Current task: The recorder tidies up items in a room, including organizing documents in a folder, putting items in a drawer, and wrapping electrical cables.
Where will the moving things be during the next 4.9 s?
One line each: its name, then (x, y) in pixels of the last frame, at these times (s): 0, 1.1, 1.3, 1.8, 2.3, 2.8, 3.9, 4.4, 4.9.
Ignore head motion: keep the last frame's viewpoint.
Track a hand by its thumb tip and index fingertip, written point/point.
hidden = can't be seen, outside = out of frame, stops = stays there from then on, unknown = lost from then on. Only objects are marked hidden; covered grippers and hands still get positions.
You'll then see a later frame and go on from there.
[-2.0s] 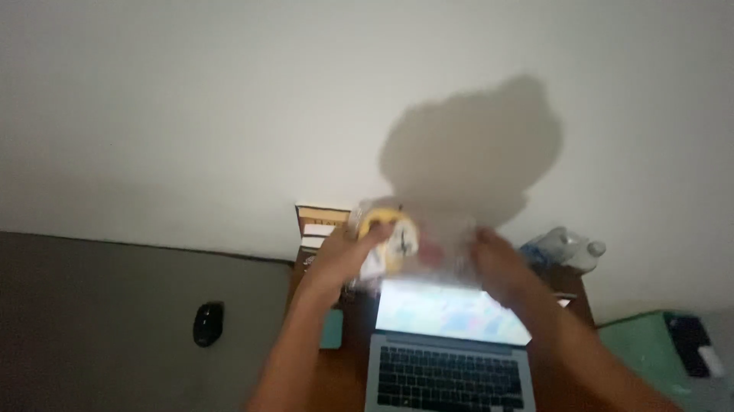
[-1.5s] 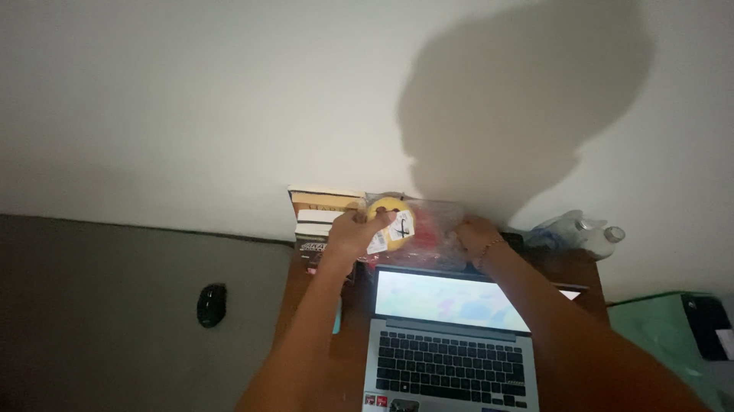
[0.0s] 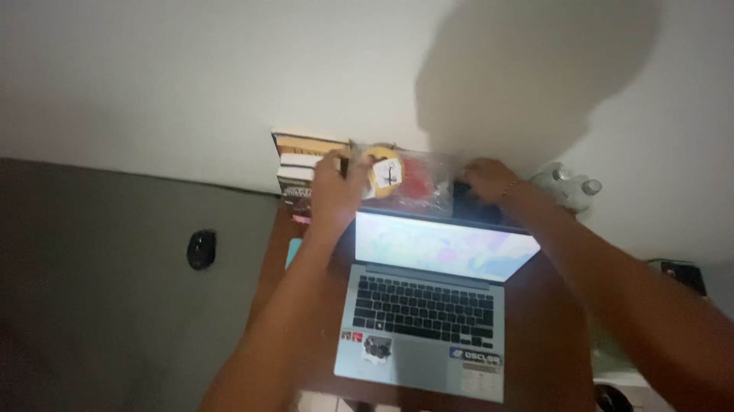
wooden desk drawer: hidden (401, 396) (401, 396) (399, 391) outside outside stops
left hand: (365, 162)/(342, 160) outside outside outside/(394, 404) outside outside outside outside outside
right hand: (470, 184)/(471, 178) outside outside/(409, 406) outside outside outside outside outside outside

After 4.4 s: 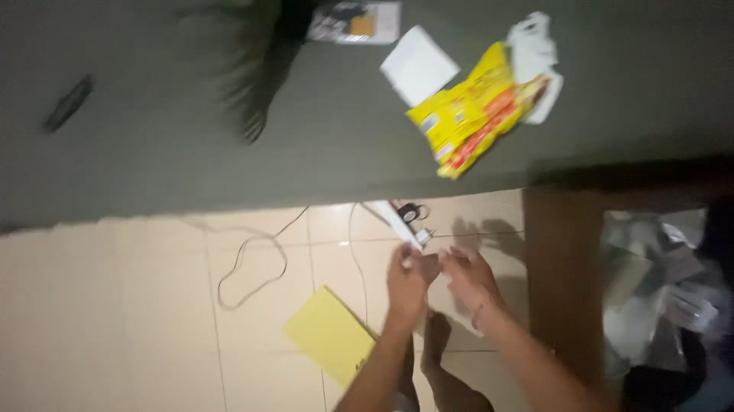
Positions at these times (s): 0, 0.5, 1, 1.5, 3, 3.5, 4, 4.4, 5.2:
yellow folder with papers: (333, 334) (333, 334) (333, 334) (317, 322) outside outside outside outside outside
left hand: (429, 258)/(413, 244) (368, 390)/(374, 380) outside/(321, 411) (285, 381)/(285, 379) unknown
right hand: (440, 251)/(443, 255) (391, 370)/(396, 358) (372, 365)/(376, 363) (353, 338)/(357, 333) outside outside outside outside unknown

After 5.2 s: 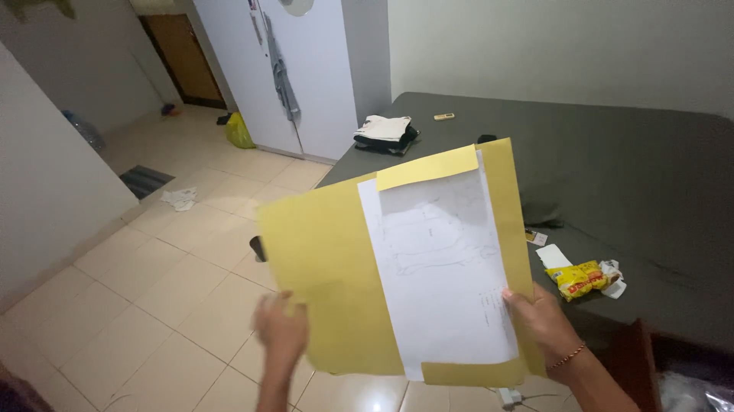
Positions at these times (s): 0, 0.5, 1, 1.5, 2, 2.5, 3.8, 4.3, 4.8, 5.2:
yellow folder with papers: (401, 275) (448, 277) (444, 293) (433, 290) (449, 289) (484, 306) (623, 282) (605, 261) (590, 249) (594, 247)
left hand: (302, 303)/(295, 294) (375, 295)/(379, 286) (377, 311)/(375, 303) (371, 315)/(370, 314) (415, 339)/(410, 313) (426, 313)/(424, 317) (536, 266)/(537, 281) (535, 235)/(541, 254) (528, 230)/(528, 246) (532, 228)/(533, 245)
right hand: (504, 288)/(499, 287) (503, 300)/(502, 299) (500, 310)/(499, 312) (488, 309)/(489, 304) (502, 312)/(500, 309) (558, 350)/(548, 337) (675, 335)/(670, 332) (640, 310)/(643, 317) (620, 297)/(624, 298) (624, 294)/(625, 298)

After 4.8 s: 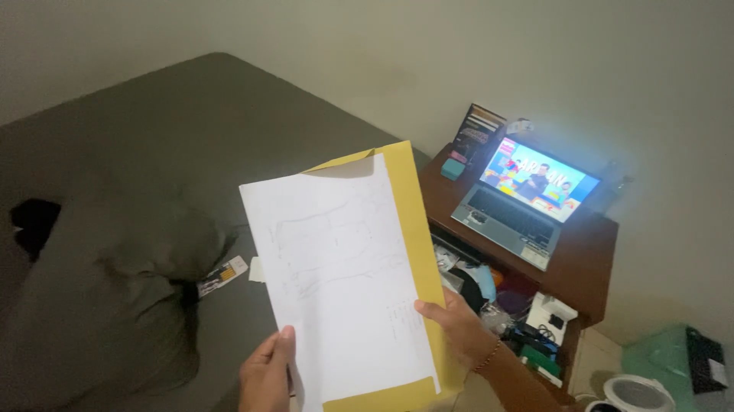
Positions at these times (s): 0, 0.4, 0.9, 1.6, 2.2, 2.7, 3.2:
yellow folder with papers: (349, 280) (352, 278) (353, 280) (358, 282) (351, 291) (357, 283) (348, 265)
left hand: (287, 326)/(300, 334) (291, 324)/(308, 331) (301, 328)/(307, 338) (327, 345)/(322, 334) (305, 345)/(299, 328) (329, 339)/(319, 319) (337, 323)/(329, 301)
right hand: (418, 304)/(406, 291) (419, 301)/(409, 292) (411, 302)/(403, 295) (411, 301)/(400, 294) (402, 305)/(390, 293) (405, 298)/(393, 284) (394, 280)/(386, 274)

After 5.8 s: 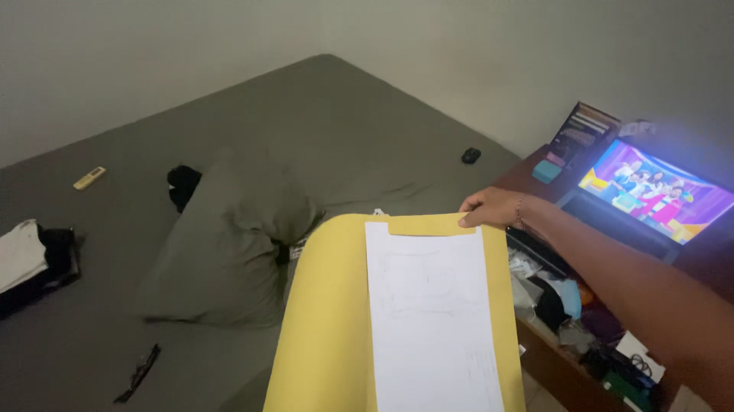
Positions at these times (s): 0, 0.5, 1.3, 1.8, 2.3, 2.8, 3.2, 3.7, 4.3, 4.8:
yellow folder with papers: (396, 315) (446, 323) (455, 305) (428, 290) (458, 297) (526, 280) (509, 272) stops
white lint roller: hidden hidden (490, 285) (490, 285) (491, 286) (527, 266) (523, 280) (523, 234) (542, 198) (544, 202)
right hand: (461, 223)/(462, 218) (474, 212)/(467, 222) (517, 314)/(509, 316) (508, 310)/(508, 315) (505, 307)/(505, 308) (540, 284)/(542, 289) (534, 295)/(540, 294) (531, 250)/(538, 254) (549, 186)/(551, 184) (558, 188)/(558, 182)

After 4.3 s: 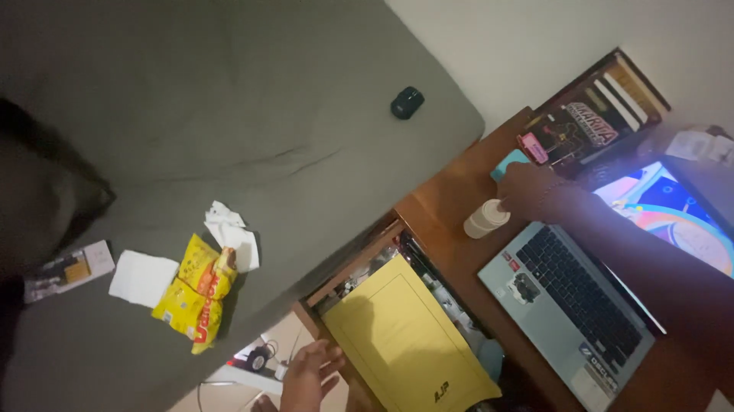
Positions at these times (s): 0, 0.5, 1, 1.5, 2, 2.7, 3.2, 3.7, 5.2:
yellow snack bag: (197, 293) (197, 293) (197, 293) (197, 293) (206, 284) (458, 389) (420, 361) (389, 314) (281, 318)
yellow folder with papers: (407, 338) (407, 338) (407, 338) (407, 338) (407, 338) (407, 338) (406, 329) (427, 312) (427, 312)
folded white tissue: (142, 278) (142, 278) (142, 278) (142, 278) (142, 278) (142, 278) (142, 278) (142, 278) (107, 346)
crumpled white tissue: (233, 235) (233, 235) (233, 235) (233, 235) (233, 235) (233, 235) (233, 235) (233, 235) (163, 330)
left hand: (317, 345)/(325, 345) (294, 317)/(308, 320) (230, 332)/(241, 328) (167, 378)/(187, 376) outside (344, 327)/(349, 321) (337, 310)/(331, 310) (333, 297)/(346, 289) (106, 351)/(112, 336)
right hand: (506, 209)/(509, 203) (520, 217)/(522, 199) (345, 284)/(350, 272) (232, 303)/(250, 300) (200, 290)/(219, 279) (460, 406)/(463, 400) (427, 376)/(425, 370) (390, 331)/(384, 322) (160, 311)/(161, 315)

